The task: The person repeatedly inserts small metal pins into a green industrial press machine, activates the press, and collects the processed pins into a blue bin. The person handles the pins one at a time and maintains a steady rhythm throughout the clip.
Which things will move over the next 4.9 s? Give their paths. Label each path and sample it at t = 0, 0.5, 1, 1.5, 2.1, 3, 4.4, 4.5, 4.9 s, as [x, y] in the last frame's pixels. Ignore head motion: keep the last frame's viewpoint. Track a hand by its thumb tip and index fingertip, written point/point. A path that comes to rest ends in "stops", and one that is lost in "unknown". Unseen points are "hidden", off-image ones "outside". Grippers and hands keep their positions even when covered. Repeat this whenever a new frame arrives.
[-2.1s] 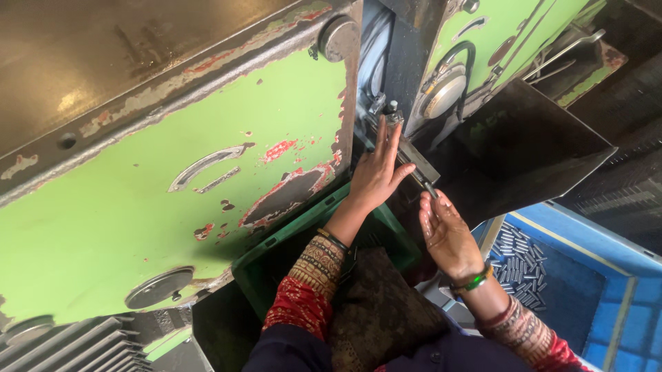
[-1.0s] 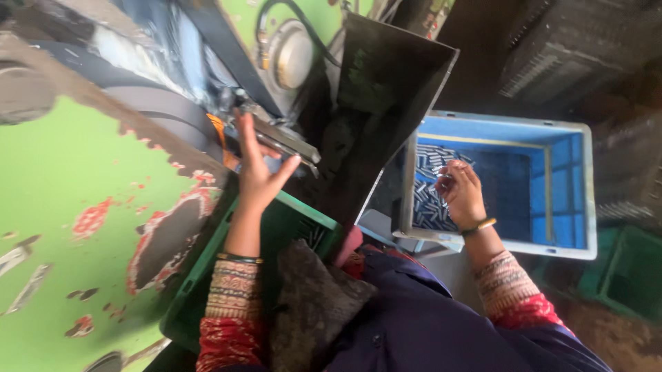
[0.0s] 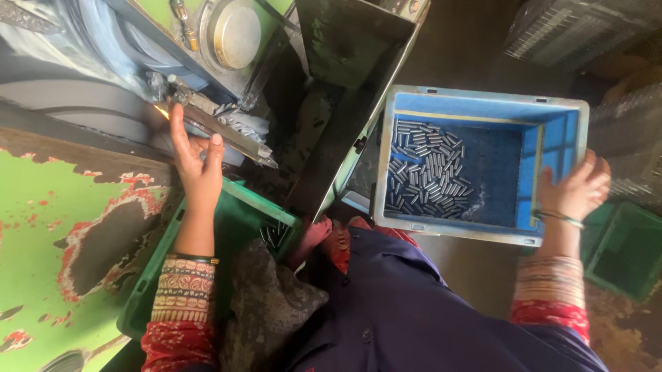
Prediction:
blue plastic bin: [480, 167] [466, 173] [504, 141] [479, 167] [483, 147] [489, 170] [476, 175] stops
right hand: [545, 170]/[586, 153] [557, 180]/[556, 180] [568, 182]/[605, 153] [507, 229]/[529, 218] [502, 222]/[554, 220] [534, 220]/[533, 219] [378, 188]/[369, 170] [377, 187]/[370, 169] [376, 182]/[371, 163]

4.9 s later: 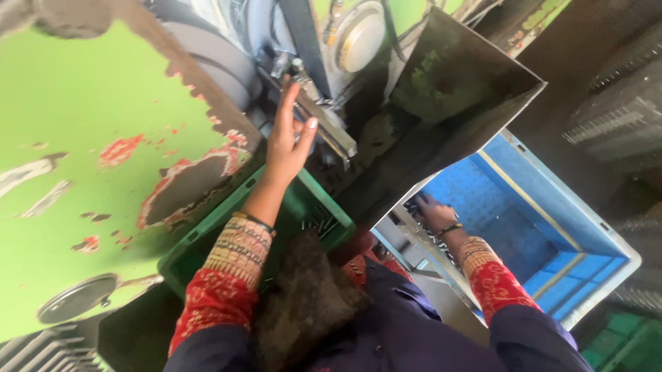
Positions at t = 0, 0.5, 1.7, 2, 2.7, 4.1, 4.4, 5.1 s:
handful of metal pins: [419, 205] [460, 213] [367, 191] [366, 191] [362, 190] [353, 201] [343, 205] [368, 208]
left hand: [312, 119]/[293, 84] [316, 123]/[294, 87] [342, 159]/[293, 93] [325, 133]/[289, 89] [345, 167]/[294, 94] [344, 160]/[295, 93] [339, 150]/[300, 94] [343, 153]/[302, 95]
right hand: [413, 214]/[414, 195] [457, 191]/[447, 193] [372, 168]/[367, 170] [369, 169]/[362, 170] [367, 161]/[364, 162] [358, 174]/[347, 179] [345, 184]/[328, 177] [370, 184]/[356, 178]

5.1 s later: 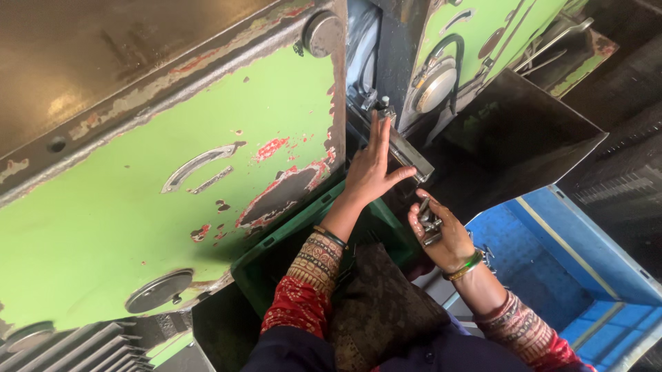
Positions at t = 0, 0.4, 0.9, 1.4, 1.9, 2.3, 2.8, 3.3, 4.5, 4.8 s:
handful of metal pins: [429, 222] [431, 222] [423, 213] [430, 216] [420, 209] [426, 215] [420, 205] [430, 219] [436, 197] [440, 209]
left hand: [415, 170]/[383, 116] [406, 159]/[383, 117] [417, 177]/[385, 117] [408, 160]/[384, 116] [418, 179]/[384, 116] [411, 164]/[386, 117] [419, 181]/[385, 116] [411, 164]/[386, 118] [414, 172]/[387, 118] [417, 177]/[386, 117]
right hand: [433, 201]/[419, 194] [431, 202]/[429, 198] [428, 192]/[425, 194] [437, 194]/[430, 193] [436, 183]/[425, 190] [431, 204]/[425, 195] [429, 182]/[423, 184] [432, 198]/[426, 190] [433, 185]/[444, 188] [441, 184]/[445, 183]

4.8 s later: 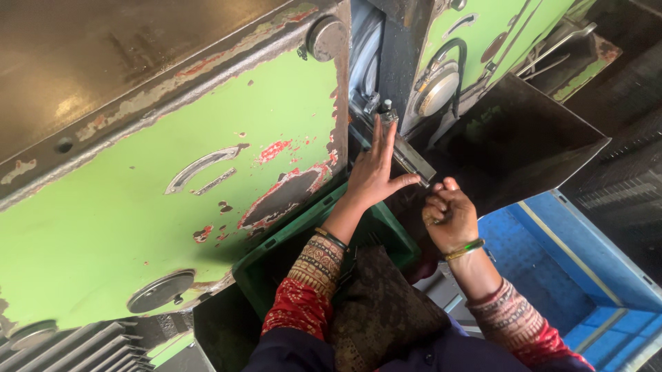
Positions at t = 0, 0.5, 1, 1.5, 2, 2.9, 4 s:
handful of metal pins: [443, 211] [417, 213] [422, 210] [429, 200] [415, 206] hidden hidden
left hand: [420, 179]/[390, 118] [410, 166]/[390, 122] [420, 179]/[390, 120] [410, 163]/[391, 122] [415, 171]/[390, 120] [420, 191]/[391, 119] [395, 158]/[374, 114]
right hand: [444, 186]/[448, 185] [428, 208]/[415, 197] [434, 194]/[425, 198] [438, 195]/[433, 190] [428, 205]/[422, 199] [426, 185]/[428, 185] [473, 273]/[469, 246]

